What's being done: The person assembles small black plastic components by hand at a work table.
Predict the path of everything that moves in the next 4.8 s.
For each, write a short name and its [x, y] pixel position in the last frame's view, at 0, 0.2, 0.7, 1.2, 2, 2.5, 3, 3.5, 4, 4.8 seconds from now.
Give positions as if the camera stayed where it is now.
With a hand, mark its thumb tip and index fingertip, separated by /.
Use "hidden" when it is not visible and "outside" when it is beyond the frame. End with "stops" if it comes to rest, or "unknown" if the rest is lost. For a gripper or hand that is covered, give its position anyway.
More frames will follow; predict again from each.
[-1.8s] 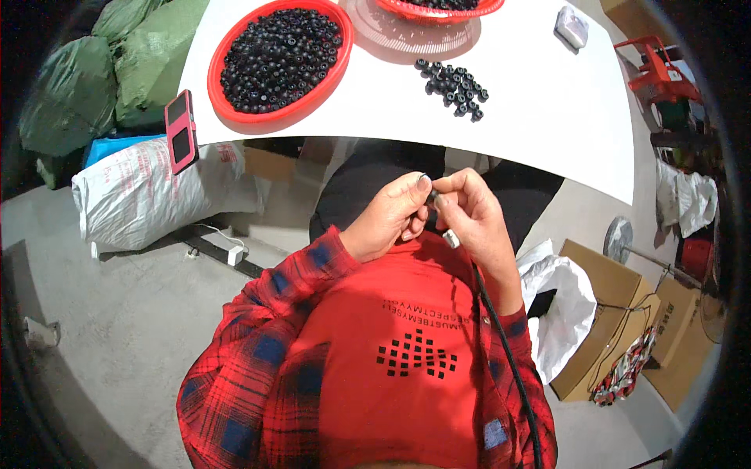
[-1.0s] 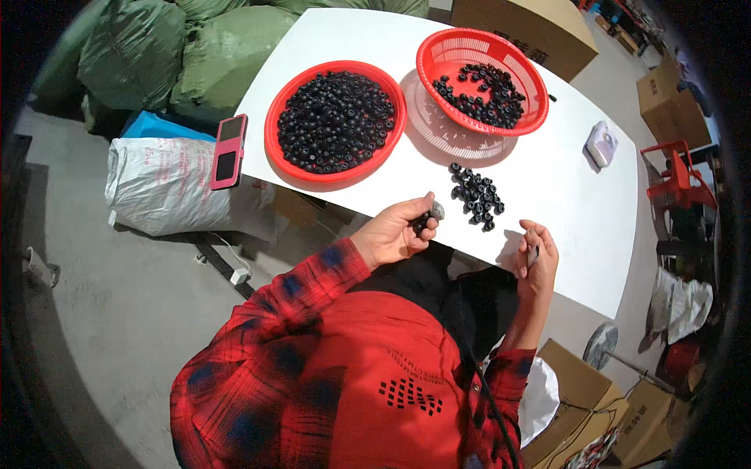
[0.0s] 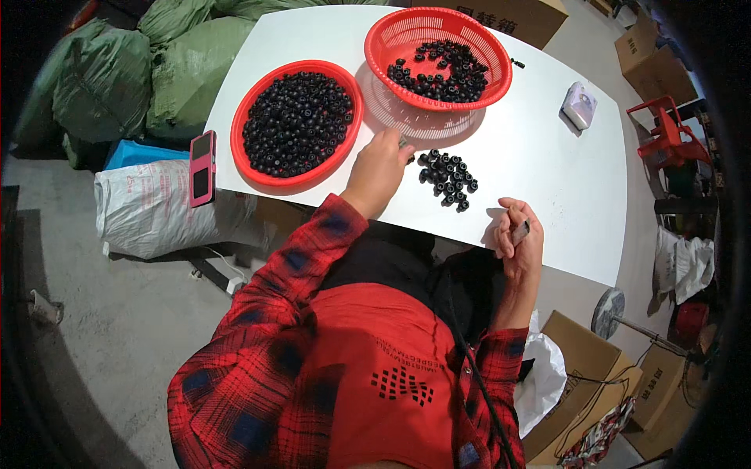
small metal trimming blade: [520, 232] [520, 232] [519, 231] [518, 232] [518, 230] [474, 279] [428, 305] [434, 318] [437, 312] [431, 299]
black plastic bead: [410, 158] [403, 165] [404, 172] [406, 179] [419, 210] [427, 243] [431, 263] [427, 276] [423, 279] [422, 285]
left hand: [410, 149]/[395, 145] [401, 157]/[387, 157] [409, 170]/[398, 159] [398, 168]/[416, 175] [412, 198]/[423, 211] [419, 233]/[432, 243] [423, 250]/[432, 261] [424, 272]/[431, 271] [420, 272]/[426, 273] [418, 278]/[419, 283]
right hand: [515, 205]/[502, 201] [515, 205]/[502, 202] [514, 205]/[501, 201] [514, 204]/[501, 200] [513, 204]/[501, 200] [475, 242]/[469, 234] [430, 271]/[435, 253] [432, 283]/[431, 267] [441, 274]/[435, 268] [443, 266]/[444, 259]

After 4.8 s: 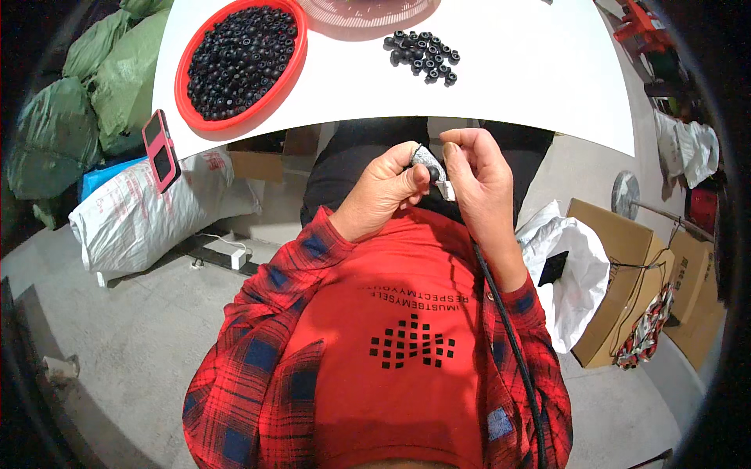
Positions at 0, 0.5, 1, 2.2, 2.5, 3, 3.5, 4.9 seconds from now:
small metal trimming blade: [447, 190] [443, 190] [441, 188] [442, 187] [444, 187] [459, 171] [449, 180] [471, 164]
left hand: [424, 164]/[428, 174] [419, 167]/[436, 166] [418, 166]/[435, 169] [422, 160]/[433, 175] [425, 161]/[434, 174] [417, 150]/[428, 170] [425, 156]/[435, 175] [424, 171]/[434, 187]
right hand: [450, 148]/[447, 140] [448, 147]/[447, 139] [451, 146]/[449, 138] [457, 146]/[460, 135] [458, 148]/[460, 138] [470, 164]/[458, 168] [463, 155]/[458, 148] [485, 142]/[471, 131]

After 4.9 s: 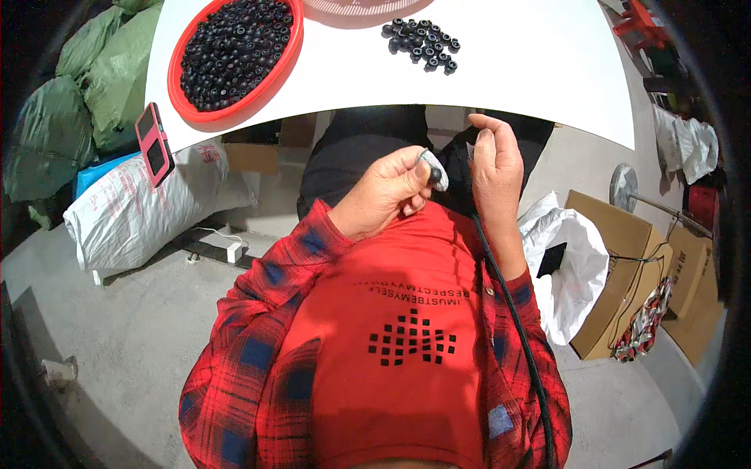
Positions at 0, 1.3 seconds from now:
small metal trimming blade: [471, 154] [456, 195]
black plastic bead: [434, 175] [431, 160]
left hand: [423, 160]/[434, 177] [425, 154]/[428, 159]
right hand: [485, 132]/[471, 121] [445, 157]/[439, 152]

